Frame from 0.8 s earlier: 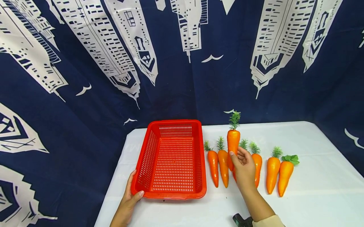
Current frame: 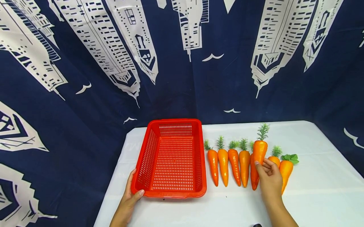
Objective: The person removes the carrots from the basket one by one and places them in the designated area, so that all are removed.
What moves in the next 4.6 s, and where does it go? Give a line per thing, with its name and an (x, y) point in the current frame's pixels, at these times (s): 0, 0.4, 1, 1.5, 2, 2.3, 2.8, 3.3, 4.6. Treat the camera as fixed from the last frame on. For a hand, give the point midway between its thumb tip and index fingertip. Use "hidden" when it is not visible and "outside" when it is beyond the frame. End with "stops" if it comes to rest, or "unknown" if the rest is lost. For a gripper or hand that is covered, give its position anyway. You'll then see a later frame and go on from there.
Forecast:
orange toy carrot with green top: (259, 156) (271, 159) (287, 167) (292, 170) (290, 172) (290, 173) (292, 175) (295, 175) (295, 175)
left hand: (144, 179) (144, 178) (144, 179) (143, 178) (143, 178) (144, 179) (143, 178) (137, 173) (171, 160)
right hand: (263, 159) (274, 162) (291, 168) (299, 172) (299, 173) (297, 175) (300, 176) (314, 171) (250, 157)

